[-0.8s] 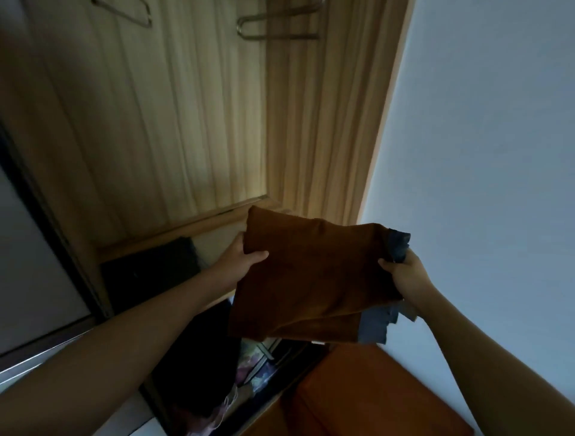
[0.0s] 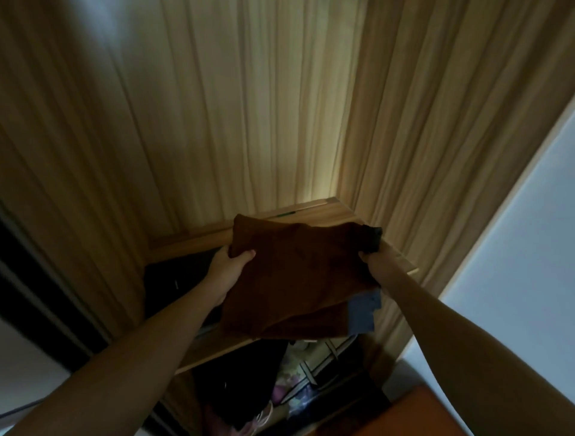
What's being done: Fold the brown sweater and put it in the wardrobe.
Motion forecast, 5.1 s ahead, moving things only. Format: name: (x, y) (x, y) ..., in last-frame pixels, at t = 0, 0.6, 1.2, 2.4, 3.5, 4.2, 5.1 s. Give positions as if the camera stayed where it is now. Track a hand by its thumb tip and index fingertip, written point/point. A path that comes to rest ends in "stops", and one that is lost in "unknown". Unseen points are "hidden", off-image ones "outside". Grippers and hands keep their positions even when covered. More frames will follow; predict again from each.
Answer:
folded brown sweater: (301, 277) (346, 236) (364, 236) (359, 244) (366, 251) stops
sliding wardrobe door: (27, 364) (27, 364) (27, 364) (27, 364) (27, 364) (27, 364) outside
left hand: (256, 248)/(247, 244) (321, 202)/(324, 197) (350, 215)/(351, 203) (356, 226)/(353, 213) (284, 302)/(289, 283) (194, 363)/(189, 337) outside
right hand: (362, 253)/(358, 245) (399, 241)/(402, 240) (399, 236)/(405, 254) (358, 240)/(367, 231) (300, 294)/(304, 287) (236, 346)/(243, 331) outside

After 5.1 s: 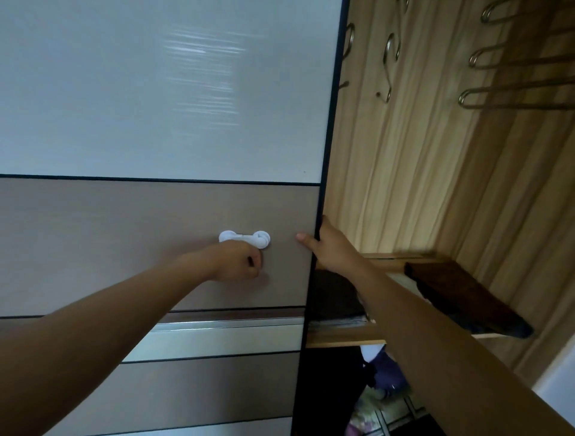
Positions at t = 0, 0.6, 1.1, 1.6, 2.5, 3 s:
sliding wardrobe door: (162, 225) (225, 230) (313, 231) (378, 233) (428, 235) (439, 234)
left hand: (252, 265)/(251, 263) (325, 252)/(335, 244) (416, 238)/(425, 220) (481, 254)/(513, 213) (540, 253)/outside (552, 253)/outside
right hand: (297, 232)/(303, 219) (366, 232)/(371, 218) (468, 231)/(463, 228) (498, 281)/(534, 257) (527, 283)/(556, 266) (537, 284)/(562, 268)

